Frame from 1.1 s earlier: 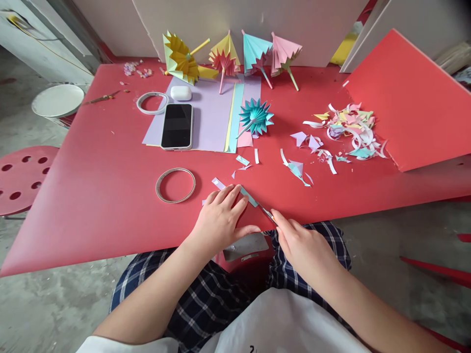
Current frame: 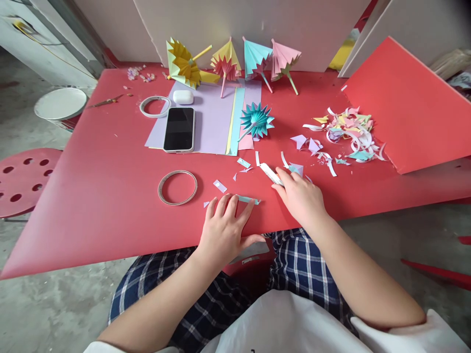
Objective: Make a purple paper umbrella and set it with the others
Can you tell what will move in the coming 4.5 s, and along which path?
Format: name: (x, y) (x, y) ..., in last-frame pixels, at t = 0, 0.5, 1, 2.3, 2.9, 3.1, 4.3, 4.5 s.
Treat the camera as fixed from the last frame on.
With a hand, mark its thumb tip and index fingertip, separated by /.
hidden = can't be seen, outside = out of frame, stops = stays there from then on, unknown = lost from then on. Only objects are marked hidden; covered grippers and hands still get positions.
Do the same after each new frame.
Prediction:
orange utility knife: (283, 185) (296, 188) stops
left hand: (265, 240)/(253, 201) (267, 244)/(253, 205) (267, 244)/(255, 203) (270, 235)/(262, 208) (274, 238)/(262, 208) (275, 241)/(261, 211) (179, 205)/(182, 202) (171, 200)/(178, 198)
right hand: (277, 186)/(280, 170) (244, 194)/(244, 198) (273, 189)/(259, 181) (263, 199)/(260, 196) (261, 198)/(262, 202) (261, 195)/(262, 200) (255, 197)/(251, 199) (252, 200)/(246, 199)

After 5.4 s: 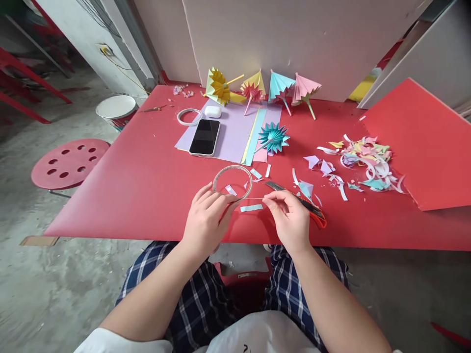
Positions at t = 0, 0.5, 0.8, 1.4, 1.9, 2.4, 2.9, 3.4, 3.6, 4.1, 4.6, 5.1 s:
thin tape roll: (233, 183) (233, 172) (242, 173) (245, 181) (191, 181) (195, 181) stops
piece of white tape: hidden hidden hidden hidden (289, 191) (273, 209) (261, 197) (259, 201) (258, 203) (255, 203) stops
left hand: (235, 203)/(238, 202) (240, 192)/(246, 189) (248, 195)/(253, 191) (252, 198)/(257, 196) (201, 188)/(201, 186) (269, 200)/(264, 203) (253, 196)/(253, 202) (240, 195)/(238, 182) (245, 201)/(246, 191) (245, 202)/(243, 194) (240, 202)/(239, 194) (245, 201)/(244, 195)
right hand: (267, 200)/(266, 199) (279, 200)/(281, 193) (266, 198)/(263, 186) (260, 197)/(258, 197) (301, 181)/(290, 182) (281, 193)/(267, 197) (274, 201)/(271, 202) (274, 199)/(272, 203) (272, 200)/(269, 204) (268, 201)/(267, 206) (268, 203)/(270, 208) (260, 201)/(257, 190)

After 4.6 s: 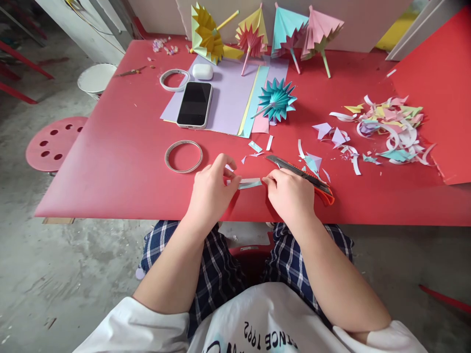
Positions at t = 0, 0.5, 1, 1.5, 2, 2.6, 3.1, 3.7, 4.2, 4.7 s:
left hand: (236, 178)/(235, 170) (242, 177)/(241, 170) (242, 177)/(244, 177) (243, 174)/(240, 175) (244, 179)/(243, 174) (241, 179)/(245, 172) (242, 180)/(244, 174) stops
right hand: (268, 179)/(270, 185) (259, 177)/(256, 165) (258, 186)/(254, 178) (268, 180)/(267, 185) (275, 176)/(271, 180) (270, 178)/(270, 185) stops

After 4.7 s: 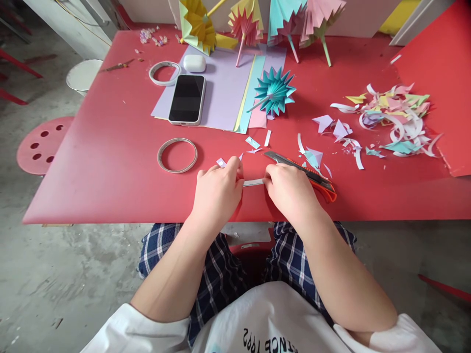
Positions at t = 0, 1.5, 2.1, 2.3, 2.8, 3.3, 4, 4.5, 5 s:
orange utility knife: (307, 174) (307, 174) (307, 174) (307, 174) (305, 173) (317, 163) (310, 183) (287, 194) (284, 193)
left hand: (237, 179)/(241, 175) (240, 183)/(237, 177) (279, 215)/(262, 184) (281, 213)/(263, 182) (288, 220)/(268, 180) (279, 222)/(266, 186) (260, 234)/(263, 203) (255, 215)/(258, 200) (257, 215)/(257, 199)
right hand: (272, 177)/(270, 184) (271, 176)/(269, 181) (266, 177)/(273, 177) (274, 172)/(283, 176) (293, 173)/(290, 161) (305, 168)/(308, 152) (300, 186)/(294, 175) (283, 198)/(281, 190) (283, 196)/(282, 192)

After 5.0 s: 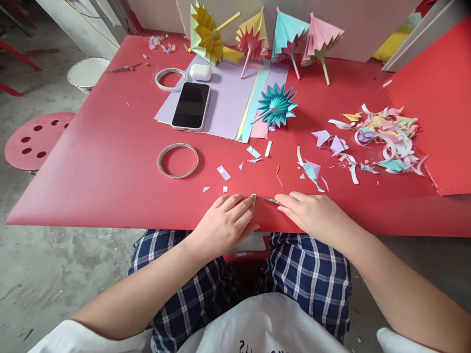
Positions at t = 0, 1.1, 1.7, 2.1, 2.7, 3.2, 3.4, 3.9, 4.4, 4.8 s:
orange utility knife: (284, 205) (285, 204) (295, 199) (295, 197) (262, 191) (257, 193) (264, 185) (285, 191) (275, 201) (272, 202)
light blue paper strip: (252, 197) (252, 197) (252, 199) (252, 200) (251, 203) (248, 209) (240, 210) (246, 191) (251, 186) (251, 185)
left hand: (255, 225)/(256, 208) (254, 224)/(256, 208) (254, 227)/(256, 211) (256, 228)/(256, 207) (248, 234)/(255, 211) (239, 231)/(252, 217) (244, 236)/(242, 207) (249, 210)/(245, 190) (254, 203)/(257, 192) (256, 207)/(258, 191)
right hand: (282, 207)/(280, 202) (284, 205)/(280, 200) (295, 204)/(291, 198) (290, 201)/(286, 194) (257, 196)/(262, 190) (256, 196)/(258, 194) (259, 189)/(260, 186) (282, 195)/(274, 179) (279, 208)/(267, 186) (279, 211)/(265, 186)

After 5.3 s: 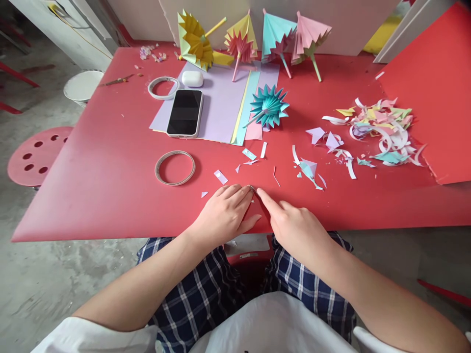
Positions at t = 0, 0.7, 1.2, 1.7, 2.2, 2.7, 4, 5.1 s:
orange utility knife: (266, 209) (274, 212) (288, 180) (301, 190) stops
light blue paper strip: (249, 188) (249, 189) (231, 204) (231, 230) (232, 229) (232, 230) (232, 231) (220, 223)
left hand: (259, 215)/(256, 193) (255, 214)/(256, 194) (232, 232)/(237, 205) (219, 234)/(232, 233) (220, 233)/(233, 231) (220, 233)/(234, 231) (222, 233)/(234, 232) (203, 226)/(219, 221)
right hand: (278, 215)/(261, 190) (287, 221)/(269, 197) (289, 187)/(287, 170) (259, 202)/(255, 205) (258, 198)/(257, 203) (258, 187)/(256, 192) (228, 175)/(219, 174) (222, 172)/(221, 178)

